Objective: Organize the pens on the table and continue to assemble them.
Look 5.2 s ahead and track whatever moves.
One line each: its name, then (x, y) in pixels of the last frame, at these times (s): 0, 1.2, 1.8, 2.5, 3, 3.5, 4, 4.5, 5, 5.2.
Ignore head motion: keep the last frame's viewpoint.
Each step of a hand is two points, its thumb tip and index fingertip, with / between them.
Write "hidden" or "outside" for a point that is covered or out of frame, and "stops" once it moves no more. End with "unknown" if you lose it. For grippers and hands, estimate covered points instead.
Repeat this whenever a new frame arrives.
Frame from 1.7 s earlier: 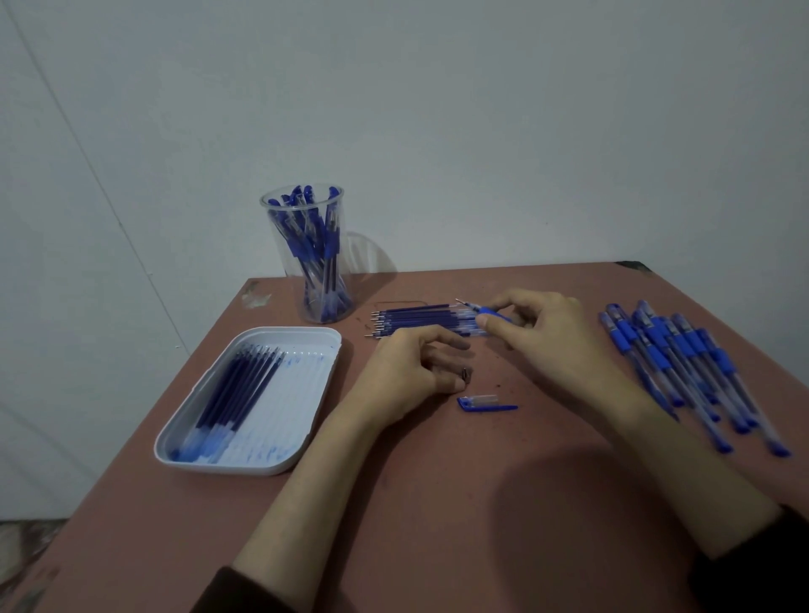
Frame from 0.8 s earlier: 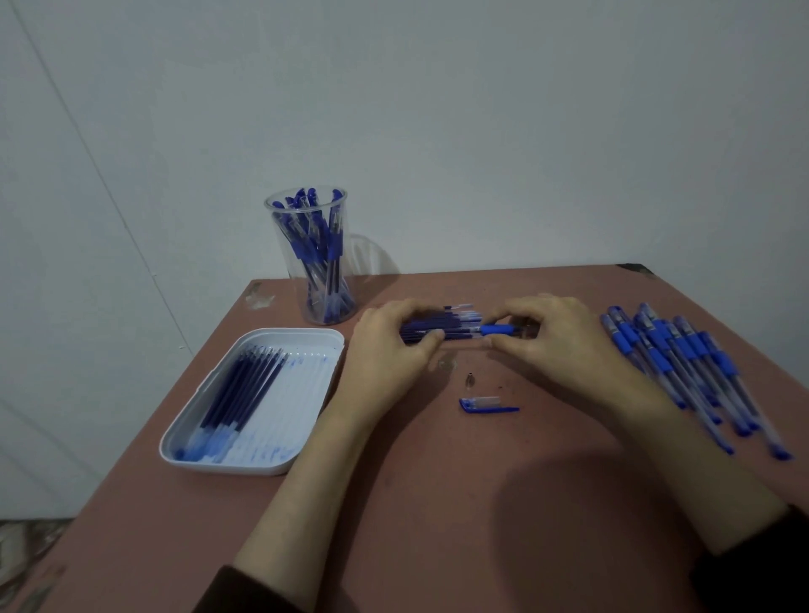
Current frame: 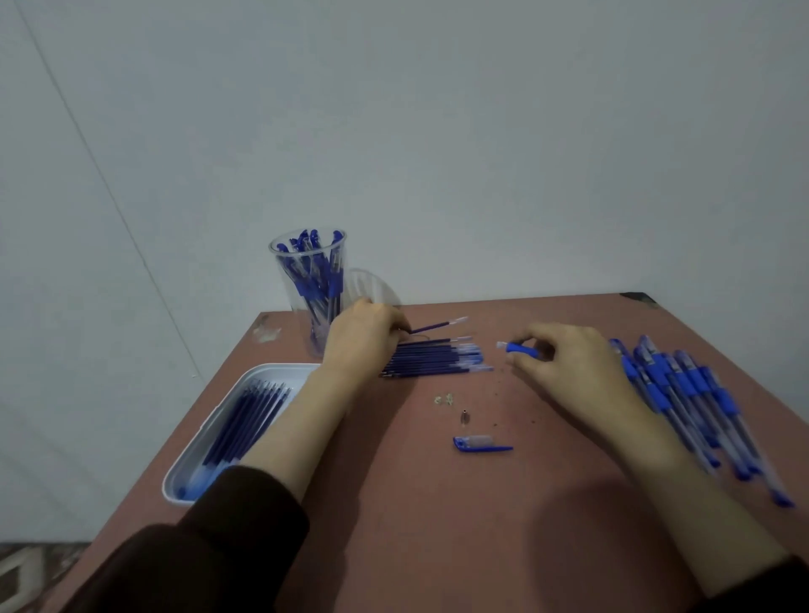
clear pen with blue grip: (536, 353) (469, 381) (471, 381) (496, 365) (492, 367) (494, 366) (494, 368) (491, 370) (519, 365) (506, 357)
small metal pen nose cone: (465, 417) (465, 417) (465, 417) (465, 417) (465, 417) (465, 417) (465, 417) (465, 417) (467, 414) (459, 394)
dark blue ink refill: hidden hidden (274, 381) (398, 337) (399, 339) (398, 341) (399, 340) (424, 344) (488, 311) (477, 322)
left hand: (404, 325)/(410, 323) (274, 413)/(260, 410) (284, 357)/(276, 369) (392, 327)/(380, 322) (393, 329)/(382, 324) (391, 331)/(379, 326) (391, 332)/(380, 327) (426, 339)/(417, 334) (477, 414)/(477, 400) (464, 385)/(467, 381)
right hand: (513, 351)/(508, 345) (446, 380)/(446, 386) (448, 379)/(450, 387) (480, 364)/(467, 350) (472, 368)/(461, 351) (472, 367)/(463, 350) (473, 370)/(464, 353) (466, 370)/(458, 356) (495, 328)/(483, 322) (486, 337)/(475, 326)

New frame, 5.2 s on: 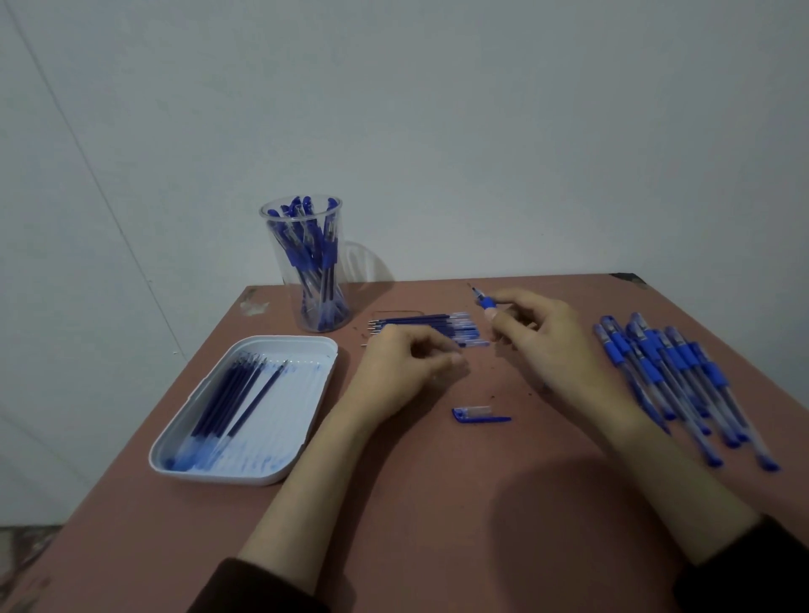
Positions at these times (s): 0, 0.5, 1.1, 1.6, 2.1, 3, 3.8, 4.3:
clear pen with blue grip: (506, 329) (500, 336) (486, 342) (488, 341) (489, 340) (490, 347) (514, 332) (495, 345)
clear pen cap with blue clip: (479, 415) (479, 415) (479, 415) (479, 415) (479, 415) (479, 415) (433, 341) (439, 346)
small metal pen nose cone: (458, 367) (441, 316) (445, 315) (446, 303) (449, 302) (448, 306) (465, 332) hidden
left hand: (463, 357)/(465, 353) (436, 317)/(439, 308) (448, 323)/(442, 296) (452, 312)/(430, 281) (449, 319)/(450, 308) (462, 318)/(466, 313) (437, 349)/(438, 337) (454, 350)/(454, 339)
right hand: (487, 309)/(475, 298) (473, 332)/(463, 319) (464, 325)/(455, 325) (463, 315)/(457, 321) (466, 314)/(458, 316) (464, 321)/(458, 328) (485, 337)/(476, 330) (473, 345)/(459, 341)

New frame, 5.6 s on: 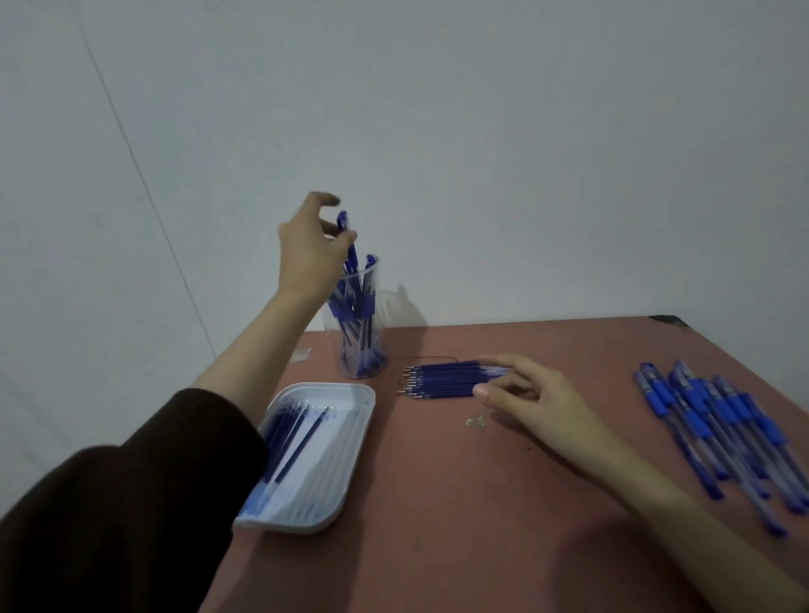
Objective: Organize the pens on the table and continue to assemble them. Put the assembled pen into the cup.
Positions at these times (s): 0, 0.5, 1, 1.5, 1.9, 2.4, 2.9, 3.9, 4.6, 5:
clear pen with blue grip: (354, 276) (358, 305) hidden hidden hidden hidden hidden hidden hidden hidden
clear pen with blue grip: (680, 436) (680, 436) (674, 432) (667, 428) (662, 425) (550, 410) (546, 412) (524, 422) (520, 385) (531, 390)
clear pen cap with blue clip: (646, 383) (646, 383) (646, 383) (646, 383) (627, 390) (495, 395) (481, 393) (505, 465) stops
small metal pen nose cone: hidden hidden hidden hidden hidden hidden (504, 396) (483, 355) (491, 351) (489, 367)
left hand: (348, 228)/(341, 201) (375, 242)/(354, 278) (510, 369)/(518, 367) (487, 385)/(496, 376) (483, 382)/(492, 375) (481, 379)/(491, 369) (475, 393)/(481, 386) (495, 366)/(513, 357) (481, 371)/(470, 337) (486, 367)/(489, 358)
right hand: (474, 386)/(470, 360) (479, 388)/(475, 368) (606, 362)/(594, 357) (647, 376)/(653, 384) (624, 378)/(655, 395) (497, 395)/(490, 396) (496, 409)/(497, 397) (494, 368)/(501, 403) (491, 364)/(489, 359) (493, 380)/(493, 372)

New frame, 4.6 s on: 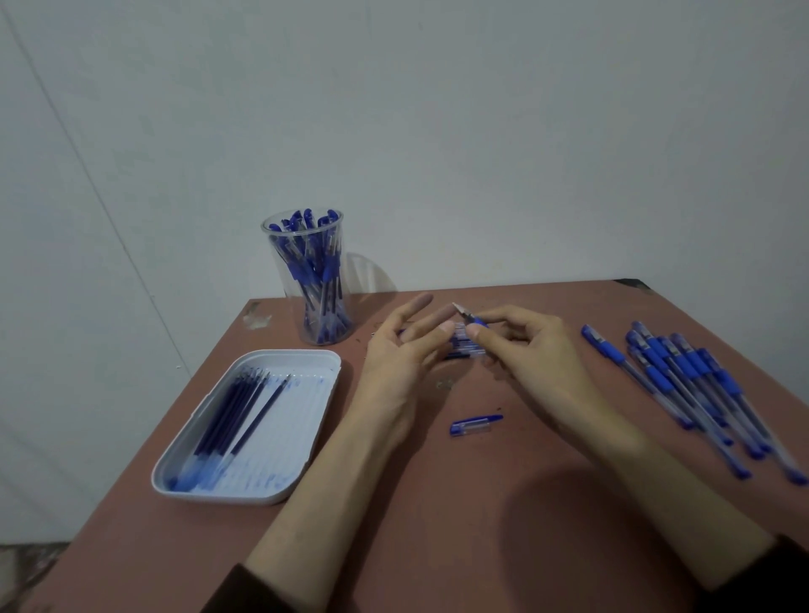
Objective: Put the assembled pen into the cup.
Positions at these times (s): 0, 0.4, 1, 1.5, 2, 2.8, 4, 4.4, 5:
clear pen with blue grip: (493, 339) (504, 342) (506, 347) (508, 348) (535, 335) (506, 358) (528, 345) (524, 347) (486, 358)
small metal pen nose cone: (461, 311) (459, 327) (459, 335) (465, 368) (472, 400) stops
blue ink refill with silver tip: hidden hidden hidden (453, 338) (486, 318) (453, 352) (425, 309) (431, 323) (424, 319)
left hand: (451, 331)/(440, 297) (457, 327)/(459, 318) (460, 322)/(457, 315) (439, 316)/(441, 338) (468, 406)/(488, 389) (470, 351)/(465, 337) (404, 307)/(411, 304) (409, 325)/(423, 317) (283, 365)/(284, 364)
right hand: (462, 323)/(460, 318) (464, 340)/(464, 331) (467, 345)/(465, 335) (467, 349)/(469, 340) (496, 330)/(499, 327) (474, 359)/(465, 345) (503, 336)/(492, 329) (502, 339)/(488, 330) (465, 361)/(452, 353)

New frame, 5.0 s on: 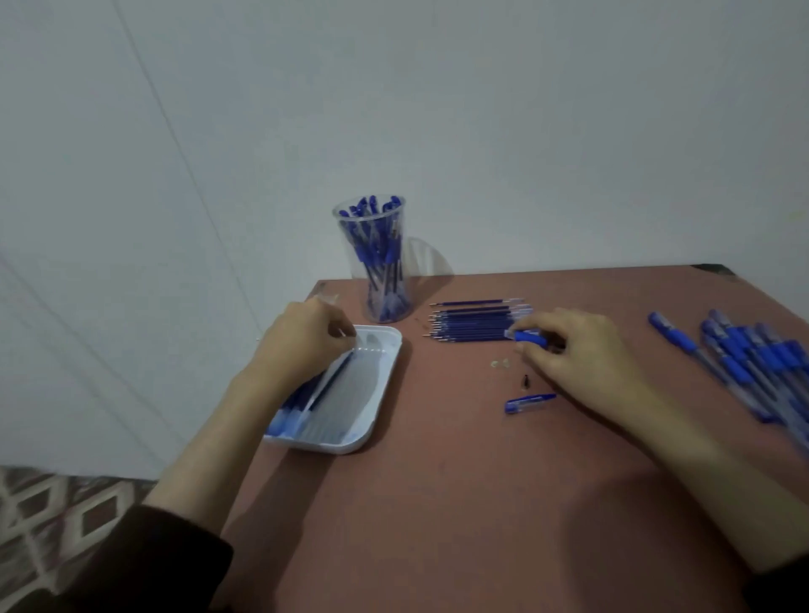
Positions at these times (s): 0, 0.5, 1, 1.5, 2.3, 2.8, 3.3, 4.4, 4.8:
clear pen with blue grip: (544, 340) (542, 342) (557, 331) (560, 331) (577, 315) (573, 319) (562, 331) (556, 329) (558, 356)
small metal pen nose cone: (526, 380) (526, 380) (526, 380) (526, 380) (526, 380) (505, 311) (516, 312) (521, 288) (510, 302)
dark blue ink refill: (325, 389) (338, 365) (459, 291) (458, 298) (551, 273) (530, 295) hidden hidden hidden
left hand: (351, 339)/(352, 337) (341, 339)/(335, 359) (461, 288)/(460, 272) (461, 292)/(457, 281) (530, 368)/(539, 348) (502, 315)/(502, 312) (513, 315)/(517, 313) (513, 307)/(517, 298) (527, 303)/(533, 307)
right hand: (522, 342)/(509, 333) (520, 347)/(507, 336) (529, 328)/(521, 316) (532, 326)/(521, 315) (556, 286)/(549, 282) (545, 308)/(535, 300) (529, 323)/(518, 311) (533, 300)/(516, 310) (523, 315)/(505, 337)

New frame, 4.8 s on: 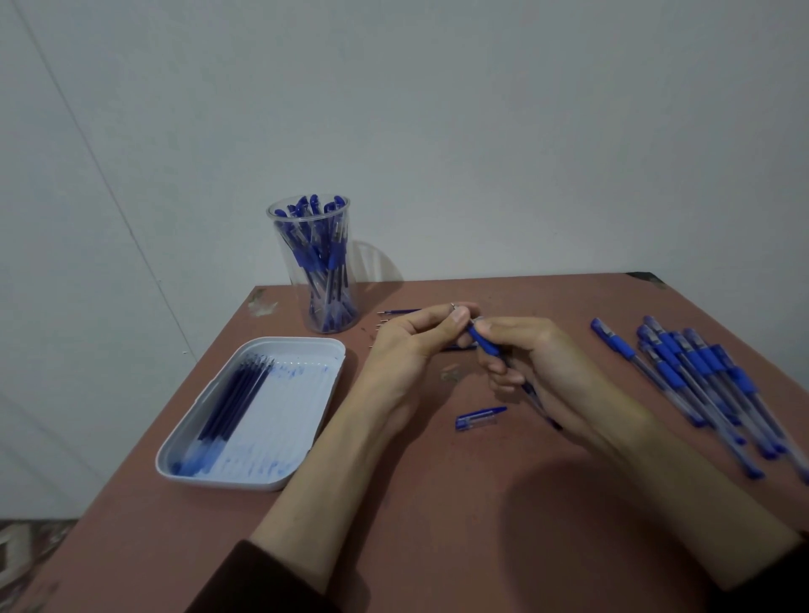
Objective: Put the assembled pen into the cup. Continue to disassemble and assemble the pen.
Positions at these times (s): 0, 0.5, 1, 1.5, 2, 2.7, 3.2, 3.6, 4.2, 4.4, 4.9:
clear pen with blue grip: (508, 368) (528, 354) (528, 348) (521, 339) (514, 347) (503, 337) (344, 189) (308, 213) (321, 257) hidden hidden
clear pen cap with blue clip: (479, 418) (479, 418) (465, 382) (440, 336) (454, 348) (445, 322) (301, 130) (289, 153) hidden hidden hidden
small metal pen nose cone: (459, 312) (482, 298) (482, 294) (468, 332) hidden hidden hidden hidden hidden hidden hidden
left hand: (476, 313)/(482, 317) (479, 328)/(472, 302) (480, 401)/(476, 384) (453, 349)/(445, 334) (471, 361)/(464, 348) (464, 336)/(462, 314) (319, 147)/(302, 124) (293, 158)/(278, 121) (323, 183)/(303, 237) (353, 178)/(352, 180) (487, 343)/(496, 332)
right hand: (472, 325)/(455, 349) (493, 311)/(481, 331) (492, 307)/(477, 315) (487, 336)/(473, 327) (484, 344)/(468, 334) (475, 330)/(467, 324) (449, 336)/(441, 325) (444, 348)/(438, 334) (443, 352)/(436, 342) (455, 344)/(447, 336) (599, 335)/(601, 318)

